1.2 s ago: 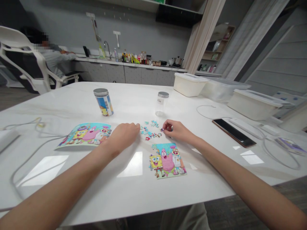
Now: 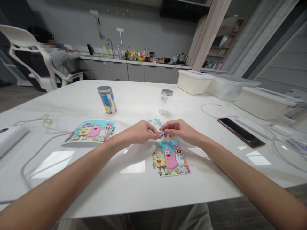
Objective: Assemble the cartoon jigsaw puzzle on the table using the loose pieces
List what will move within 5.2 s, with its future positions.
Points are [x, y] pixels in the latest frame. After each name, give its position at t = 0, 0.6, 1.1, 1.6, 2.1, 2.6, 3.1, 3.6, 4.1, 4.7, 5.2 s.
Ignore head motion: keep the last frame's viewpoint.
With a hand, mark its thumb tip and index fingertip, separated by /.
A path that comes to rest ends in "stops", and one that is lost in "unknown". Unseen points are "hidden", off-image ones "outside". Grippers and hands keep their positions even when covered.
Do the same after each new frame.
purple and turquoise puzzle piece: [162, 134] [160, 141] [158, 148] [158, 149] [158, 150] [158, 151] [158, 151] [159, 151] stops
left hand: [159, 137]/[158, 141] [155, 151]/[154, 153] [150, 162]/[159, 163] [150, 164]/[158, 164] [149, 164]/[157, 163] [149, 164]/[157, 164] [149, 164]/[157, 163] [150, 164]/[158, 163] [150, 165]/[158, 165] [148, 151]/[152, 151] [151, 155]/[151, 153]
right hand: [163, 132]/[160, 132] [159, 140]/[158, 139] [160, 145]/[157, 147] [161, 147]/[157, 150] [159, 147]/[157, 150] [160, 148]/[157, 148] [159, 148]/[160, 148] [159, 149]/[157, 144] [158, 148]/[156, 142] [158, 142]/[156, 142] [162, 136]/[159, 139]

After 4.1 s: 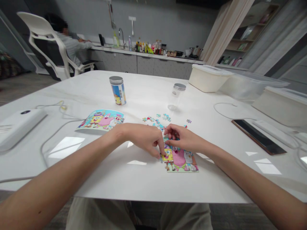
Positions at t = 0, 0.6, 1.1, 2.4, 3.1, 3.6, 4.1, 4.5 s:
left hand: [158, 158]/[166, 159] [157, 144]/[160, 145] [159, 149]/[159, 147] [170, 154]/[166, 140] [169, 162]/[166, 136] [168, 156]/[164, 137] [169, 153]/[164, 138] [186, 168]/[194, 158]
right hand: [166, 143]/[165, 136] [167, 137]/[165, 137] [171, 132]/[168, 134] [180, 121]/[178, 124] [180, 124]/[177, 126] [182, 145]/[182, 142] [182, 144]/[181, 142] [180, 125]/[178, 129]

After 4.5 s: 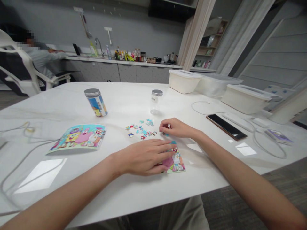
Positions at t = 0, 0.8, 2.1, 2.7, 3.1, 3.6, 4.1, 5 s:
purple patterned puzzle piece: [171, 123] [171, 122] [161, 125] [160, 127] [161, 127] [162, 126] [161, 127] hidden
left hand: [168, 170]/[175, 158] [169, 176]/[175, 159] stops
right hand: [161, 129]/[160, 133] [176, 123]/[170, 122] [163, 128]/[157, 127] [161, 128]/[156, 130] [165, 129]/[156, 130] [163, 130]/[158, 128] stops

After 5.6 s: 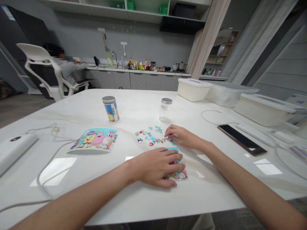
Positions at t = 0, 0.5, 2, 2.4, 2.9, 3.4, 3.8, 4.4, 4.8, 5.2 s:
left hand: [178, 188]/[184, 171] [178, 188]/[183, 171] [144, 139]/[134, 137] [145, 142]/[138, 137] [150, 140]/[146, 139] [146, 141]/[140, 138] [147, 142]/[140, 140] [147, 140]/[142, 141] [146, 138]/[142, 138] [146, 135]/[142, 136]
right hand: [172, 136]/[165, 138] [171, 136]/[166, 138] [168, 139]/[162, 139] [163, 143]/[155, 141] [165, 138]/[161, 139] [165, 140]/[157, 142] [168, 139]/[156, 140] [168, 140]/[155, 141] [164, 140]/[154, 140] [166, 135]/[161, 129]

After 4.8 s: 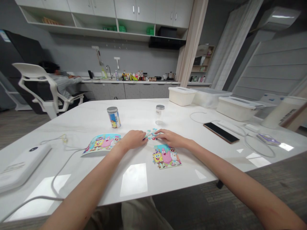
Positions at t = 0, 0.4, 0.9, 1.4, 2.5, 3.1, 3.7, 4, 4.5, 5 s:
left hand: [146, 138]/[143, 139] [146, 136]/[143, 137] [147, 138]/[145, 138] [141, 138]/[143, 138] [138, 144]/[144, 142] [139, 144]/[145, 142] [142, 142]/[143, 139] [140, 142]/[141, 142] [139, 142]/[141, 144] [143, 141]/[146, 139]
right hand: [161, 139]/[153, 139] [162, 135]/[158, 131] [158, 137]/[155, 135] [158, 135]/[153, 136] [157, 137]/[152, 136] [157, 137]/[152, 136] [158, 138]/[153, 137] [158, 138]/[152, 137] [158, 138]/[153, 136] [154, 140]/[149, 140]

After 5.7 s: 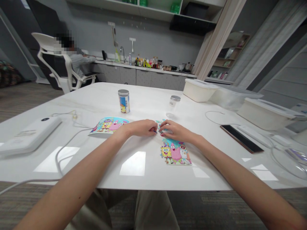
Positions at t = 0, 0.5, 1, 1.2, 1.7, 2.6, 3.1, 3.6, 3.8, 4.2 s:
left hand: [154, 133]/[154, 134] [154, 133]/[155, 134] [154, 135]/[155, 134] [153, 133]/[156, 135] [153, 134]/[156, 133] [150, 131]/[146, 131] [154, 133]/[151, 134] stops
right hand: [163, 135]/[160, 133] [165, 132]/[161, 132] [165, 133]/[163, 134] [165, 134]/[163, 133] [167, 133]/[164, 132] [165, 129]/[162, 129] [167, 128]/[165, 128] [168, 129]/[166, 129] [169, 130]/[168, 130] [168, 130]/[165, 128]

